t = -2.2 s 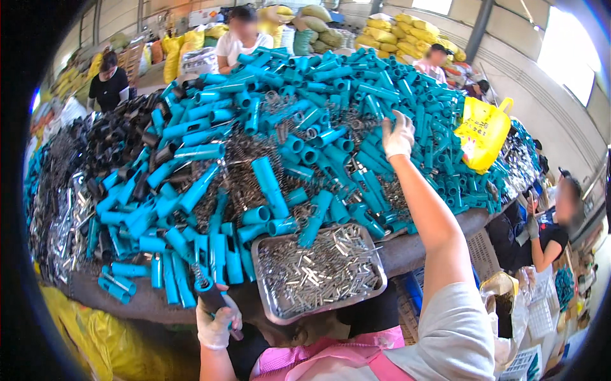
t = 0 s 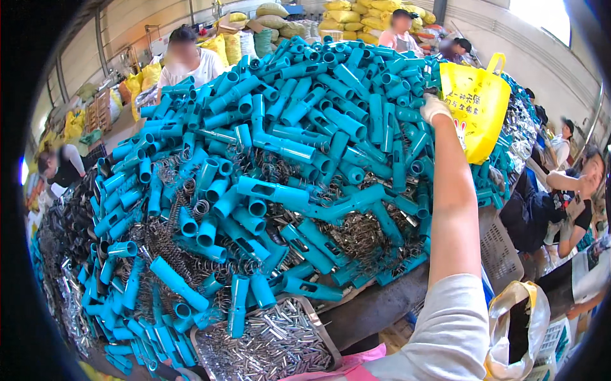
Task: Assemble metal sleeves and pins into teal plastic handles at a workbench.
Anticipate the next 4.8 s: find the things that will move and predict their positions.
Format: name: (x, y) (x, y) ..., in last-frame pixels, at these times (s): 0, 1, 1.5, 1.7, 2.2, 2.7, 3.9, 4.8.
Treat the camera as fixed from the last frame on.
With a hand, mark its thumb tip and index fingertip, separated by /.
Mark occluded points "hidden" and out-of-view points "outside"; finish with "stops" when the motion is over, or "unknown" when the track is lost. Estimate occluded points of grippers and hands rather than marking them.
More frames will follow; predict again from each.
black and teal barrel with metal tip: hidden hidden hidden (169, 369) outside outside outside outside
teal pistol-grip handle: hidden (430, 105) (446, 91) (452, 110) (366, 239) outside outside outside
left hand: (181, 374)/(171, 366) (190, 379)/(181, 371) (184, 369)/(176, 365) (175, 367)/(164, 351) outside outside outside outside
right hand: (426, 107)/(426, 93) (424, 121)/(431, 107) (442, 111)/(455, 101) (439, 133)/(451, 117) (360, 264)/(377, 240) outside outside outside

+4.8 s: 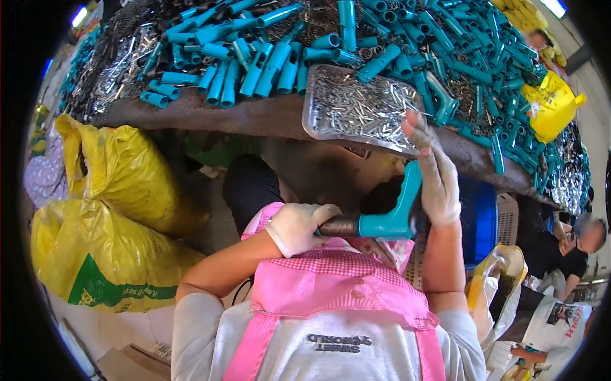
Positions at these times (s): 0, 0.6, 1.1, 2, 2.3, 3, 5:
black and teal barrel with metal tip: (332, 227) (299, 178) (317, 144) (356, 184) (349, 183) (327, 198) (297, 195)
teal pistol-grip handle: (399, 213) (372, 214) (366, 220) (339, 222) (321, 220) (258, 196) (215, 172)
small metal end cap: hidden hidden hidden hidden (507, 111) (402, 177) (360, 199)
left hand: (325, 231)/(328, 206) (306, 173)/(317, 172) (314, 110)/(324, 94) (358, 171)/(369, 169) (357, 172)/(366, 171) (342, 204)/(346, 184) (314, 205)/(319, 186)
right hand: (424, 164)/(402, 143) (372, 182)/(344, 198) (373, 207)/(337, 198) (488, 118)/(487, 119) (499, 111)/(503, 110) (394, 186)/(389, 168) (362, 187)/(350, 193)

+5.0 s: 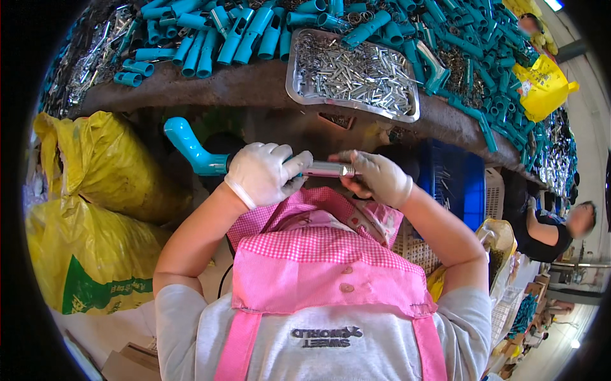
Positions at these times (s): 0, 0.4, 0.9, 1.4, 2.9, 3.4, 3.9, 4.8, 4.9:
black and teal barrel with metal tip: (282, 168) (278, 174) (274, 174) (279, 180) (317, 207) (302, 183) (307, 189) (413, 323) (381, 336)
teal pistol-grip handle: (191, 150) (196, 167) (186, 157) (201, 180) (331, 219) hidden hidden (431, 354) (396, 346)
small metal end cap: (349, 170) (338, 167) (342, 174) (342, 169) hidden hidden hidden (403, 302) hidden
left hand: (300, 178)/(305, 158) (297, 183)/(298, 162) (294, 183)/(297, 162) (299, 190)/(299, 174) (305, 180)/(305, 183) (315, 161)/(315, 161) (308, 166)/(304, 171) (268, 170)/(273, 169) (270, 169)/(278, 167)
right hand: (352, 158)/(338, 164) (344, 178)/(335, 151) (342, 178)/(334, 179) (350, 174)/(335, 156) (325, 219)/(326, 200) (306, 192)/(313, 185) (311, 194)/(312, 194) (421, 362)/(424, 354) (388, 350)/(387, 352)

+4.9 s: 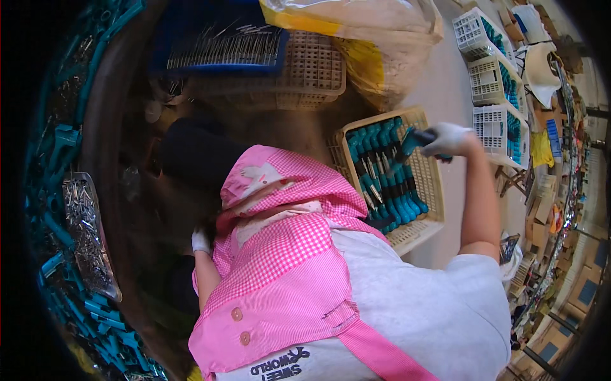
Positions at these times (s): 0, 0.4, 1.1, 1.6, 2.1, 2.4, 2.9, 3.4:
black and teal barrel with metal tip: (401, 155) (374, 168) hidden hidden hidden hidden hidden hidden
teal pistol-grip handle: (425, 139) (366, 145) hidden hidden hidden hidden hidden hidden
left hand: (210, 229)/(209, 220) (208, 234)/(204, 229) (230, 230)/(227, 225) (205, 222)/(204, 215) (160, 266)/(156, 257) (119, 277)/(116, 268) (106, 307)/(96, 308) (102, 321)/(98, 321)
right hand: (425, 156)/(430, 152) (362, 151)/(362, 142) (340, 139)/(342, 137) (283, 106)/(286, 106) (59, 149)/(48, 153) (43, 151)/(42, 150) (46, 136)/(42, 133) unknown

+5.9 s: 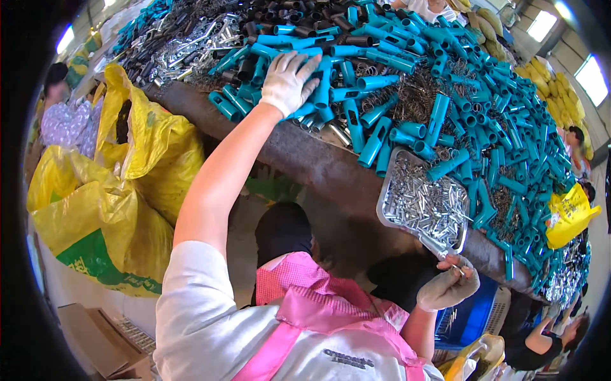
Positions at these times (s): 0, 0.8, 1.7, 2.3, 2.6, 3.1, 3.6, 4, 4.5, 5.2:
slotted metal plunger rod: (439, 251) (428, 266) (429, 260) (376, 240) (365, 238) (398, 289) (406, 292) (389, 275) (391, 279) (412, 290)
metal sleeve: (339, 134) (339, 134) (335, 130) (349, 222) (359, 272) (372, 300) (382, 302) (365, 286) (370, 289) (381, 298)
left hand: (314, 79)/(319, 55) (284, 55)/(277, 38) (323, 132)/(333, 123) (351, 229)/(355, 220) (366, 256)/(374, 244) (386, 300)/(396, 290) (402, 295)/(402, 291) (380, 278)/(382, 272) (383, 280)/(386, 276) (402, 293)/(402, 285)
right hand: (459, 270)/(468, 263) (447, 283)/(458, 279) (454, 279)/(464, 270) (406, 260)/(403, 256) (379, 286)/(363, 299) (412, 286)/(408, 277) (419, 291)/(414, 284) (447, 310)/(447, 310) (437, 299)/(439, 303) (450, 310)/(453, 303)

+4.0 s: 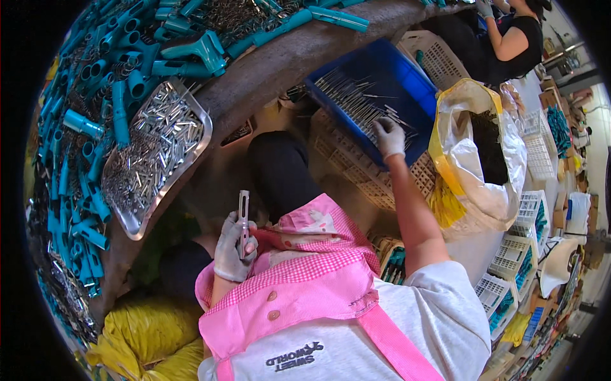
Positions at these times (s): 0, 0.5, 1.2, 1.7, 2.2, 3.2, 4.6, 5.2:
slotted metal plunger rod: (243, 207) (255, 202) (242, 216) (247, 252) (253, 256) (268, 253) (235, 229) (229, 232)
metal sleeve: (243, 240) (252, 234) (239, 255) (239, 272) (243, 280) (259, 274) (237, 255) (235, 258)
thin metal pin with spring: hidden hidden (293, 162) (256, 223) (269, 228) (279, 231) hidden hidden
left hand: (237, 223)/(238, 212) (247, 216)/(247, 208) (229, 241)/(238, 219) (236, 269)/(244, 247) (239, 274)/(253, 251) (255, 270)/(268, 244) (234, 241)/(247, 241) (181, 194)/(188, 192)
right hand: (371, 124)/(372, 123) (358, 121)/(367, 120) (319, 163)/(309, 154) (268, 222)/(257, 218) (275, 232)/(266, 227) (280, 241)/(272, 235) (260, 130)/(260, 123) (203, 131)/(201, 127)

